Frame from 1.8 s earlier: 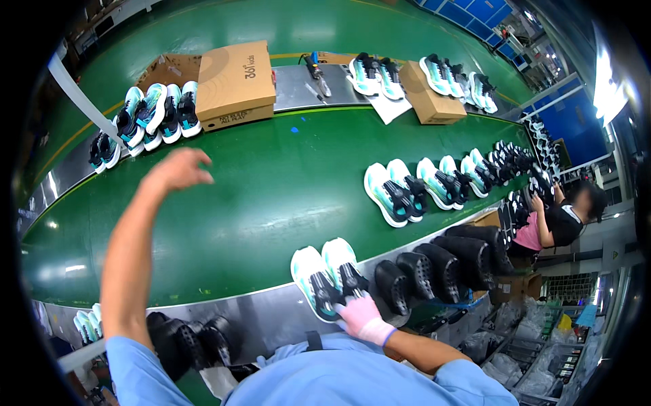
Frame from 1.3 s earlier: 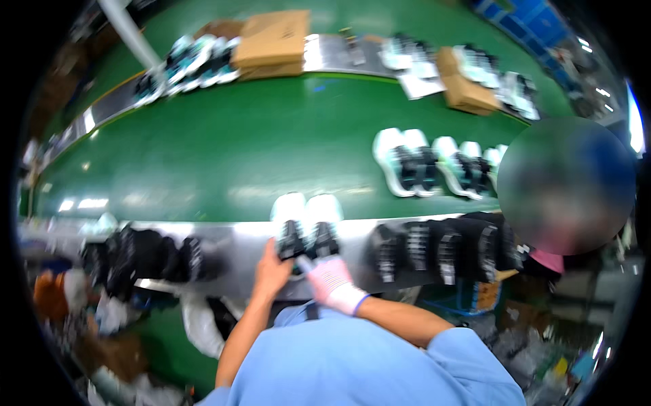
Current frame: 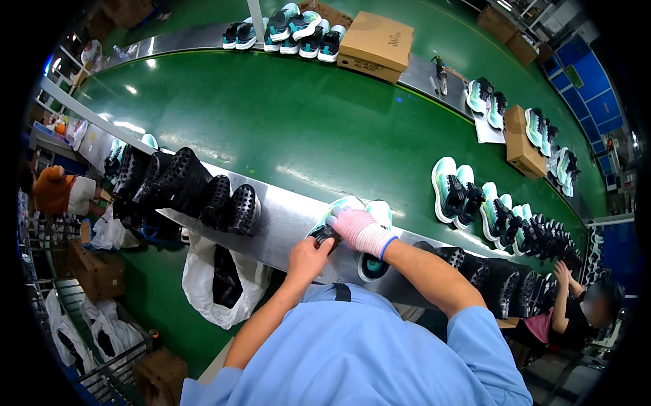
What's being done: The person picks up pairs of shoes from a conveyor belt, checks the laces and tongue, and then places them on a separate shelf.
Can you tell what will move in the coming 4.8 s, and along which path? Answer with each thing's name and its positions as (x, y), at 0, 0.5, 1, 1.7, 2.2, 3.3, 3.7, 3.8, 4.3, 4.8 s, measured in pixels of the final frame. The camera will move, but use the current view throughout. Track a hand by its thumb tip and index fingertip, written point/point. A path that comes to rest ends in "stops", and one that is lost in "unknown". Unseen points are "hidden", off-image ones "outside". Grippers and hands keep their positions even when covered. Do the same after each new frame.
right hand: (347, 234)/(335, 223) (337, 244)/(331, 230) (343, 260)/(336, 238) (328, 242)/(338, 233) (323, 248)/(334, 236) (320, 240)/(334, 232) (322, 239)/(334, 231) (322, 238)/(335, 232) (327, 244)/(333, 232) (331, 244)/(336, 235)

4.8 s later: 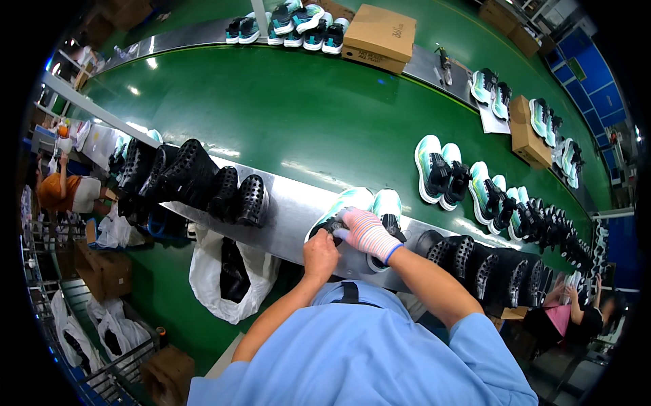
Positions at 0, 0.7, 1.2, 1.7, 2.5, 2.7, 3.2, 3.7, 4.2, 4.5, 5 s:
mint sneaker with black dial laces: (339, 214) (341, 213) (340, 214) (341, 213) (316, 217) stops
mint sneaker with black dial laces: (388, 220) (388, 220) (388, 220) (388, 220) (369, 227) (369, 229) (370, 228) (372, 226) (375, 224) stops
left hand: (331, 236)/(330, 243) (329, 234)/(327, 240) (329, 235)/(328, 240) (328, 233)/(328, 237) (344, 246)/(341, 236) (345, 245)/(340, 239) (353, 236)/(346, 227) (360, 230)/(352, 235) (358, 234)/(355, 238) stops
right hand: (338, 232)/(343, 223) (334, 232)/(343, 220) (331, 230)/(342, 218) (330, 227)/(340, 218) (380, 244)/(382, 224) (368, 242)/(359, 218) (373, 242)/(364, 222) (374, 254)/(388, 225) (369, 239)/(370, 226) (367, 237)/(375, 229) (364, 232)/(374, 228)

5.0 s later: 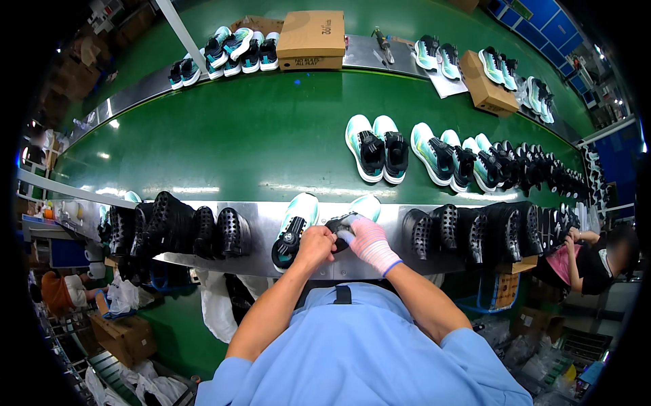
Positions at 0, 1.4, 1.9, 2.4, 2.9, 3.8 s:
mint sneaker with black dial laces: (350, 220) (353, 222) (353, 221) (354, 220) (357, 221) (329, 240)
left hand: (336, 237)/(335, 244) (336, 235)/(334, 241) (335, 236)/(332, 242) (336, 237)/(333, 243) (339, 236)/(338, 242) (314, 290)/(314, 270)
right hand: (338, 232)/(348, 226) (342, 237)/(345, 222) (341, 235)/(347, 226) (342, 238)/(347, 228) (342, 236)/(349, 224) (322, 257)/(327, 246)

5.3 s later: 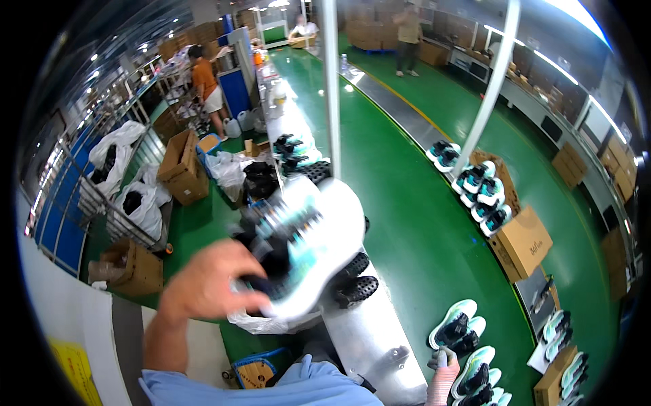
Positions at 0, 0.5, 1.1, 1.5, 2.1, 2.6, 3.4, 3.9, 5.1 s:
mint sneaker with black dial laces: (277, 225) (256, 128) (298, 149) (280, 117) (284, 143) (277, 134) (321, 153) hidden hidden
mint sneaker with black dial laces: (315, 249) (265, 133) (308, 163) (288, 126) (295, 153) (287, 145) (334, 170) hidden hidden
mint sneaker with black dial laces: (453, 325) (453, 325) (453, 325) (453, 325) (453, 325) (453, 325) (453, 325) (408, 317) (374, 337)
mint sneaker with black dial laces: (468, 338) (468, 338) (468, 338) (468, 338) (468, 338) (468, 338) (468, 338) (416, 340) (408, 353)
left hand: (263, 309)/(257, 279) (261, 166)/(260, 154) (293, 188)/(298, 177) (280, 152)/(280, 141) (285, 179)/(289, 169) (278, 168)/(277, 157) (398, 341)/(412, 334) (386, 334)/(392, 335) (352, 338)/(371, 321)
right hand: (443, 352)/(441, 348) (417, 343)/(418, 341) (399, 342)/(401, 342) (392, 331)/(394, 333) (386, 329)/(388, 332) (384, 324)/(385, 328) (416, 347)/(439, 339) (398, 358)/(403, 357) (354, 349)/(360, 355)

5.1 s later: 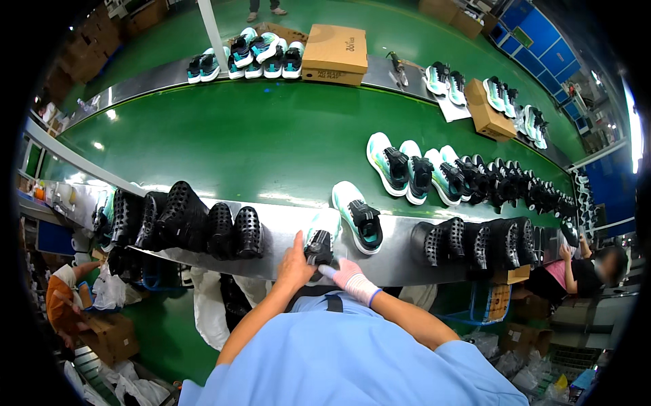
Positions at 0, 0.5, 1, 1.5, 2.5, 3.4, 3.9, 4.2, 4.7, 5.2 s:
mint sneaker with black dial laces: (320, 242) (307, 252) (307, 252) (313, 254) (313, 250) (317, 245) (317, 244) (315, 245) (312, 245) (309, 246)
left hand: (309, 264)/(301, 236) (358, 234)/(339, 203) (351, 233)/(344, 205) (297, 282)/(287, 271) (299, 270)/(288, 261) (306, 260)/(307, 268) (307, 262)/(309, 269) (305, 263)/(309, 268) (301, 264)/(302, 270) (296, 264)/(298, 269)
right hand: (323, 268)/(334, 263) (362, 232)/(371, 217) (362, 227)/(372, 223) (346, 264)/(335, 245) (321, 263)/(314, 247) (331, 274)/(316, 252) (311, 260)/(313, 252) (308, 262)/(314, 254) (305, 259)/(313, 253) (302, 261)/(308, 250)

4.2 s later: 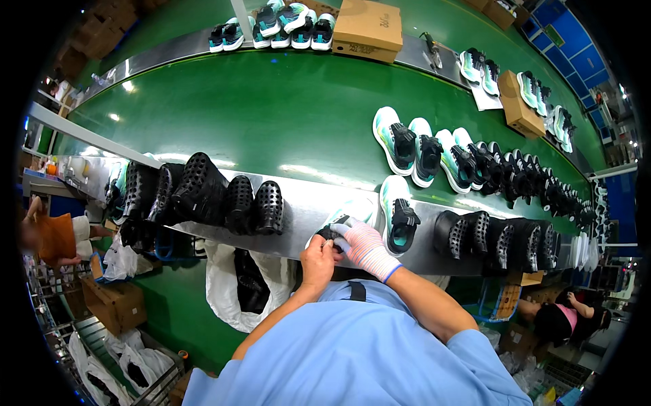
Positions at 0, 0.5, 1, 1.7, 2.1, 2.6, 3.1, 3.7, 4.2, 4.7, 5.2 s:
mint sneaker with black dial laces: (341, 224) (337, 223) (334, 224) (336, 224) (339, 224) (338, 223) (338, 224) (326, 217) stops
mint sneaker with black dial laces: (399, 214) (399, 214) (399, 214) (399, 214) (399, 214) (399, 214) (397, 212) (383, 214) (387, 215) (395, 217) (395, 214)
left hand: (329, 242)/(332, 248) (324, 243)/(325, 248) (319, 241)/(320, 246) (319, 242)/(320, 247) (323, 243)/(323, 249) (322, 241)/(322, 248) (335, 250)/(324, 220) (360, 240)/(355, 228) (359, 237)/(356, 220) (372, 227)/(365, 233) (368, 224)/(366, 233)
right hand: (333, 242)/(339, 233) (329, 238)/(338, 232) (325, 240)/(332, 229) (322, 238)/(331, 228) (328, 242)/(333, 229) (323, 241)/(329, 228) (388, 241)/(389, 229) (389, 231)/(389, 204) (378, 233)/(367, 215) (390, 236)/(385, 213) (382, 242)/(376, 217)

